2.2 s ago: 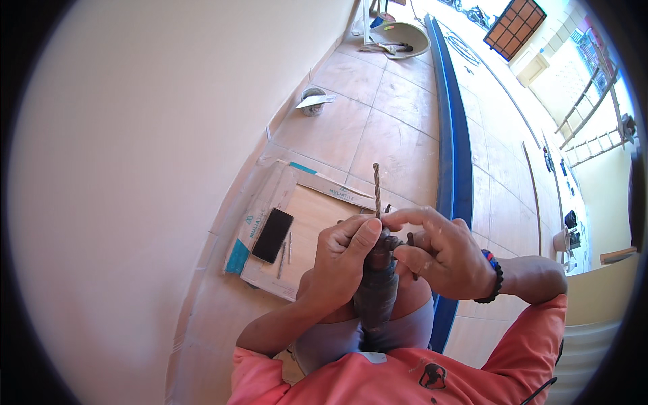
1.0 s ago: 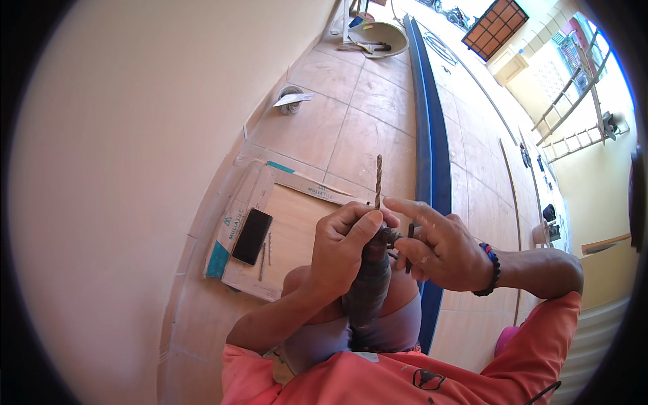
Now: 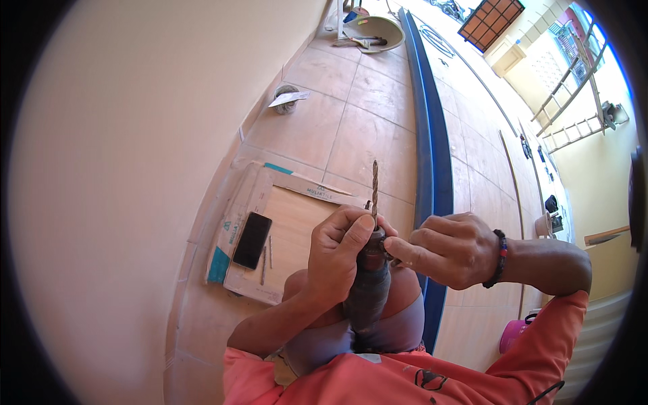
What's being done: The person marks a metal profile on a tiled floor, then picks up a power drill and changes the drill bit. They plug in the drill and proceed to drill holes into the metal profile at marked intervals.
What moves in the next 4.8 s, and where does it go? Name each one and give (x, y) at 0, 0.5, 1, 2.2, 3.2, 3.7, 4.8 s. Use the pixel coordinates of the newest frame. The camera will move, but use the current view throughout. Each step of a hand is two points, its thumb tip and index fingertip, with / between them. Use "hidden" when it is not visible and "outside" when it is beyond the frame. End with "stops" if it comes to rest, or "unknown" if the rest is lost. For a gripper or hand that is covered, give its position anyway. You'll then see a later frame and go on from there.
metal T-handle chuck key: (395, 251) (400, 244) (399, 240) (403, 236) (389, 237) (395, 240) (424, 255)
left hand: (366, 217)/(377, 222) (367, 216)/(376, 221) (366, 214)/(374, 220) (384, 207)/(389, 216) (360, 208)/(365, 214) (365, 214)/(371, 219) (352, 236)/(381, 229)
right hand: (408, 261)/(388, 235) (418, 261)/(390, 245) (418, 258)/(399, 227) (412, 252)/(405, 221) (398, 214)/(380, 212) (398, 252)/(395, 233) (451, 259)/(438, 261)

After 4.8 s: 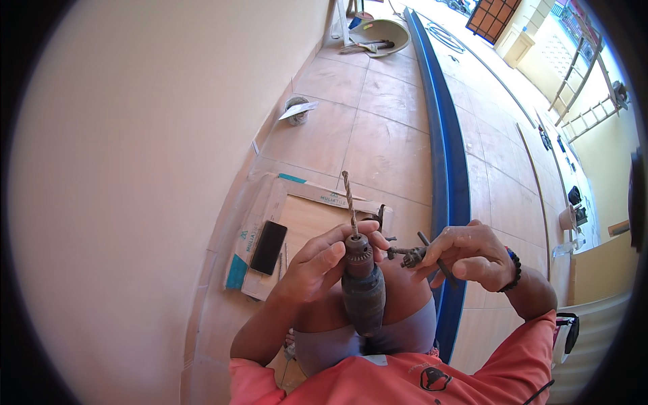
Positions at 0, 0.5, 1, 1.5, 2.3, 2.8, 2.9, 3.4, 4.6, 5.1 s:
metal T-handle chuck key: (414, 256) (410, 253) (391, 260) (393, 257) (386, 244) (382, 236) (375, 240) (397, 244) (375, 257) (383, 263)
left hand: (336, 238)/(371, 231) (350, 258)/(367, 246) (346, 244)/(375, 242) (369, 241)/(379, 238) (357, 245)/(368, 236) (343, 239)/(356, 232) (339, 237)/(364, 231) (342, 260)/(378, 256) (363, 251)/(359, 243) (389, 269)/(370, 247)
right hand: (444, 259)/(428, 262) (422, 256)/(413, 250) (405, 273)/(405, 267) (411, 271)/(414, 266) (367, 254)/(376, 254) (370, 236)/(371, 235) (382, 249)/(379, 243) (412, 253)/(404, 250) (386, 258)/(384, 257) (376, 285)/(386, 261)

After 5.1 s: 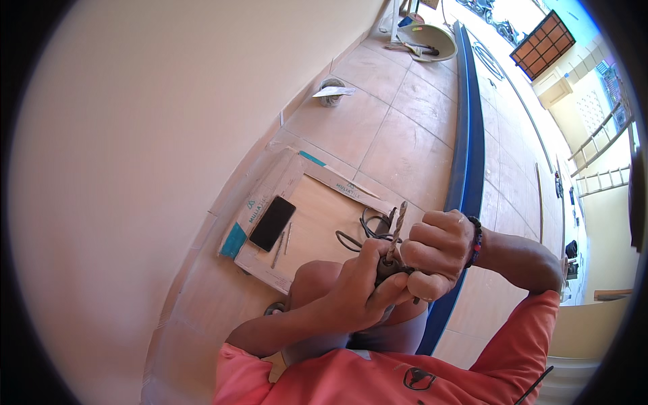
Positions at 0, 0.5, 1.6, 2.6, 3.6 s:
dark corded power drill with bit: (383, 299) (385, 280) (380, 288) (369, 291) (377, 297)
metal T-handle chuck key: (407, 273) hidden hidden (397, 250) (402, 251)
left hand: (409, 280)/(393, 252) (404, 284)/(393, 252) (392, 238)/(383, 232) (369, 240)/(372, 237) (398, 258)/(388, 236)
right hand: (393, 293)/(412, 273) (386, 305)/(406, 273) (388, 234)/(398, 230) (409, 272)/(405, 264) (399, 274)/(408, 256)

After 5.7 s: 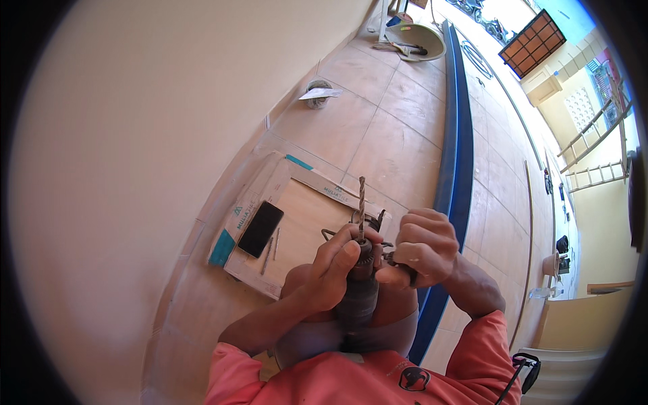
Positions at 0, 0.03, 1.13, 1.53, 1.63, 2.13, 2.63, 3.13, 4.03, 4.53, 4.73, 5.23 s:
dark corded power drill with bit: (359, 294) (356, 292) (356, 303) (359, 302) (356, 302) (364, 307) (368, 311) (358, 298) (357, 298) (390, 284) (584, 306) hidden
left hand: (356, 243)/(376, 235) (348, 240)/(375, 234) (349, 249)/(378, 249) (354, 252)/(383, 252) (357, 253)/(383, 251) (386, 261)/(380, 245) (382, 271)/(373, 247) (374, 247)/(366, 232) (374, 239)/(368, 230) (385, 218)/(370, 213) (593, 163)/(505, 177) unknown
right hand: (371, 270)/(403, 250) (377, 270)/(410, 247) (397, 279)/(402, 277) (398, 278)/(403, 280) (399, 279)/(403, 282) (393, 270)/(402, 270) (371, 270)/(381, 263) (374, 243)/(370, 231) (372, 239)/(374, 221) (370, 236)/(379, 207) (596, 213)/(595, 152) unknown

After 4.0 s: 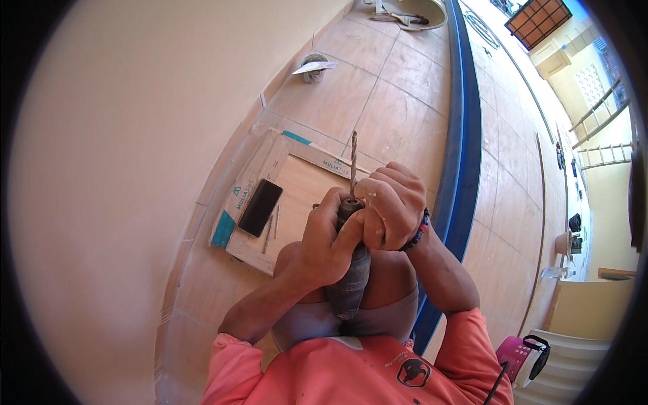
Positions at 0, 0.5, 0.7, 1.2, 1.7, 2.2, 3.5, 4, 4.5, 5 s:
dark corded power drill with bit: (349, 276) (380, 262) (584, 330) hidden hidden (623, 189) (618, 166) (614, 172) (608, 173) (591, 173)
metal T-handle chuck key: hidden hidden hidden hidden hidden hidden (618, 192) (616, 195) (610, 209) (598, 220)
black drill cord with plug: hidden hidden hidden hidden hidden hidden (617, 182) (615, 191) (608, 202) (594, 214)
left hand: (365, 211)/(361, 202) (370, 187)/(358, 182) unknown
right hand: (364, 211)/(363, 191) (355, 208)/(361, 174) unknown

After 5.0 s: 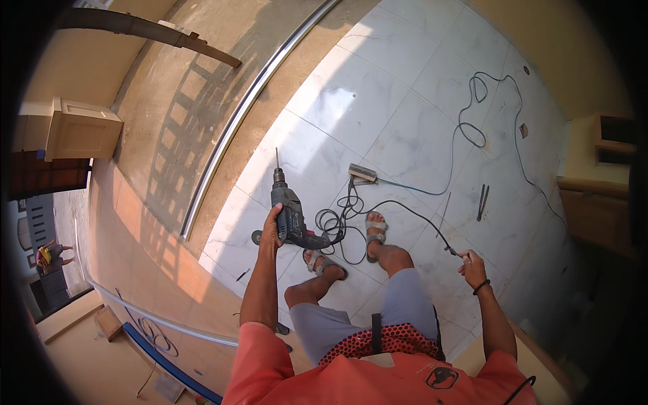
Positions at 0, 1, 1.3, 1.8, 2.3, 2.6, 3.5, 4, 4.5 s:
dark corded power drill with bit: (290, 216) (301, 188) stops
metal T-handle chuck key: (465, 257) (405, 191) (420, 198) (423, 205) (429, 195) (423, 196) (401, 200) hidden hidden
beige power strip: (363, 174) (363, 174) (363, 174) (365, 172) (366, 172) (363, 172) (354, 157) stops
black drill cord with plug: (440, 237) (386, 201) (404, 208) (408, 225) (407, 210) (407, 216) (387, 171) (357, 159) (357, 158)
left hand: (281, 206)/(292, 207) (292, 181)/(295, 180) (294, 180)/(294, 179) (350, 175)/(354, 162) (355, 178)/(358, 166) (348, 162)/(349, 157) (343, 152)/(342, 157) stops
right hand: (466, 256)/(461, 256) (408, 190)/(408, 187) (428, 196)/(426, 193) (423, 203)/(423, 202) (432, 192)/(431, 191) (426, 204)/(425, 196) (391, 173)/(392, 174) (363, 162)/(362, 160) (362, 160)/(362, 158)

